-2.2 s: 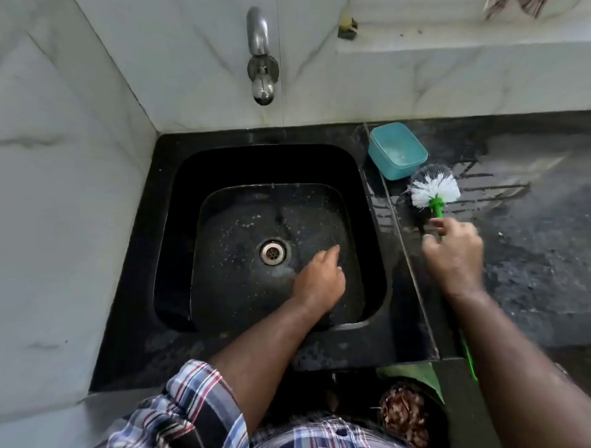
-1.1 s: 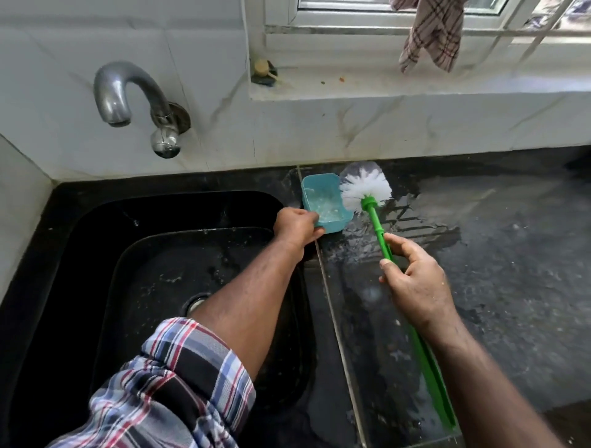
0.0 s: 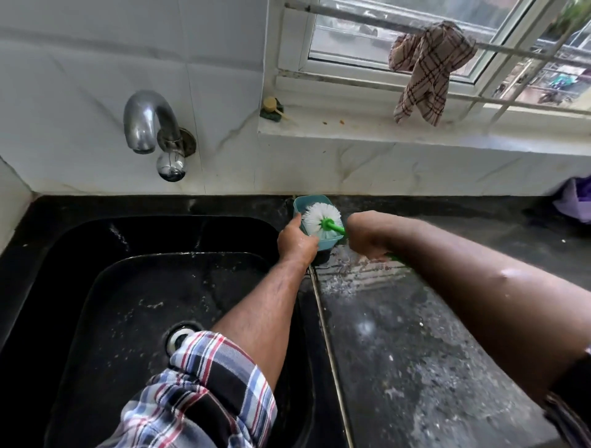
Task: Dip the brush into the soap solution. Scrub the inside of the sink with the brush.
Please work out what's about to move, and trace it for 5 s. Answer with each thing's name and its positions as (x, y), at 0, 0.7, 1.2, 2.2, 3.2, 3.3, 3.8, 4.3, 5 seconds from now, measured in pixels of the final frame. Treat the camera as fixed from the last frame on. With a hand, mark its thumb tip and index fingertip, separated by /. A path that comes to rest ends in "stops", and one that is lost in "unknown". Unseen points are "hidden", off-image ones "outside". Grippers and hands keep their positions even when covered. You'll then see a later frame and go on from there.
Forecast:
green-handled brush with white bristles: (351, 235) (368, 253) (342, 260) (241, 310) (223, 297) (177, 292) (176, 297) (204, 299) (111, 304)
left hand: (316, 241)/(300, 213) (317, 241)/(291, 213) (314, 239)/(308, 221) (10, 316)/(17, 275) (19, 322)/(20, 277) (19, 323)/(20, 277) (17, 323)/(19, 277) stops
right hand: (363, 240)/(357, 243) (360, 249)/(348, 235) (335, 257)/(329, 254) (235, 326)/(231, 308) (209, 306)/(218, 298) (166, 302)/(179, 288) (167, 307)/(174, 300) (209, 312)/(202, 304) (107, 314)/(119, 282)

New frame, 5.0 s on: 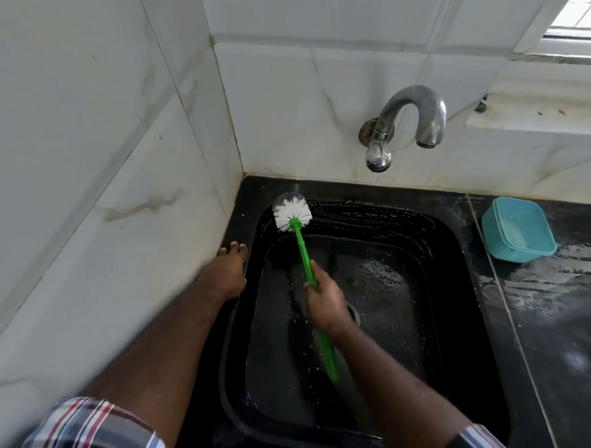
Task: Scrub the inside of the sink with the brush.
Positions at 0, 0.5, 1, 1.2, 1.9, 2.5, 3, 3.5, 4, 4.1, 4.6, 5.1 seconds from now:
green-handled brush with white bristles: (309, 275) (314, 317) (318, 337) (299, 284) (307, 335) (322, 370) (324, 442) outside (329, 431) (349, 430) (325, 413) (314, 335)
left hand: (243, 276)/(242, 240) (238, 273)/(242, 241) (233, 272)/(242, 239) (233, 273)/(242, 240) (235, 276)/(242, 240) (237, 272)/(243, 240) stops
right hand: (309, 283)/(313, 258) (320, 325)/(307, 293) (326, 349)/(307, 315) (300, 290)/(292, 271) (305, 342)/(298, 323) (326, 377)/(315, 376) outside/(307, 411) outside/(310, 421) (337, 429)/(307, 415) (374, 440)/(327, 414) (324, 413)/(302, 405) (317, 339)/(315, 336)

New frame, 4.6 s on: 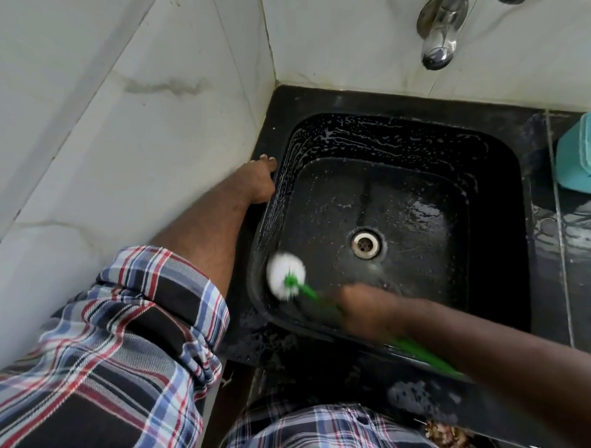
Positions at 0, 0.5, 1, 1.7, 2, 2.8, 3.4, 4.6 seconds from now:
green-handled brush with white bristles: (342, 314) (338, 249) (349, 322) (327, 219) (341, 299) (450, 226) (473, 220) (458, 270)
left hand: (264, 182)/(270, 152) (267, 182)/(271, 153) (265, 181)/(271, 151) (266, 179)/(272, 153) (267, 181)/(273, 154) (443, 236)/(455, 238) (474, 225)/(485, 224) (466, 281)/(460, 280)
right hand: (341, 313)/(321, 306) (341, 252)/(339, 251) (349, 328)/(320, 315) (329, 221)/(319, 193) (336, 304)/(317, 286) (484, 262)/(479, 256) (512, 284)/(507, 270) (524, 296)/(514, 280)

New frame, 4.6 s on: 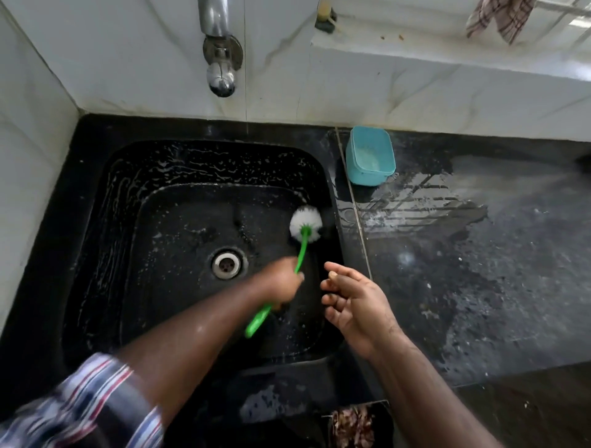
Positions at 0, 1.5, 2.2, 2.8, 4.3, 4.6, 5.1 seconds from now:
green-handled brush with white bristles: (295, 268) (415, 192) (395, 179) (404, 190) (268, 328) (286, 245) (277, 283)
left hand: (301, 275)/(300, 276) (359, 168)/(360, 171) (366, 169)/(361, 164) (344, 175)/(349, 178) (272, 332)/(274, 330) (287, 247)/(285, 253) (282, 282)/(275, 292)
right hand: (326, 277)/(321, 266) (417, 191)/(402, 180) (405, 199)/(397, 197) (401, 180)/(393, 169) (355, 286)/(358, 268) (353, 272)/(355, 254) (357, 270)/(358, 253)

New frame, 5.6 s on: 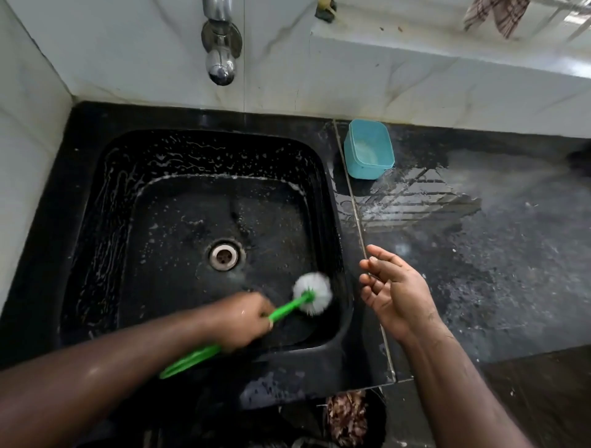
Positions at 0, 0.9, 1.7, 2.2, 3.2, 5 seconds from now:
green-handled brush with white bristles: (260, 321) (281, 241) (265, 327) (290, 214) (263, 283) (211, 312)
left hand: (267, 325)/(257, 331) (286, 244)/(283, 252) (272, 331)/(268, 335) (290, 222)/(291, 228) (240, 296)/(245, 308) (54, 276)/(60, 221)
right hand: (365, 263)/(363, 247) (371, 265)/(369, 248) (366, 273)/(363, 255) (382, 279)/(378, 262) (262, 267)/(256, 272) (204, 312)/(177, 315)

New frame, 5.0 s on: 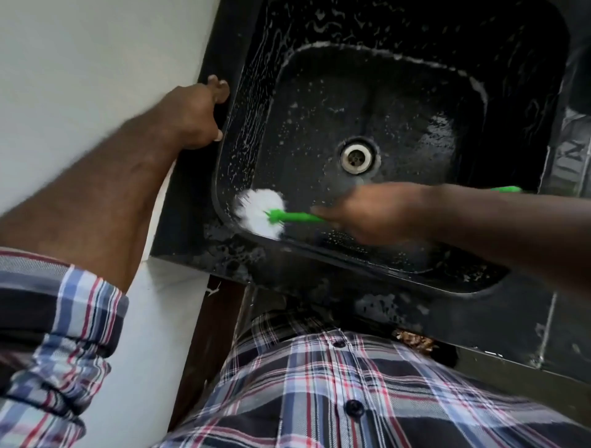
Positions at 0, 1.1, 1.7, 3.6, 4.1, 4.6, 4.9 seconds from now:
green-handled brush with white bristles: (346, 214) (485, 236) (437, 123) hidden (409, 125) (372, 125) (417, 149)
right hand: (341, 212)/(311, 205) (461, 254)/(441, 257) (429, 139)/(428, 108) unknown

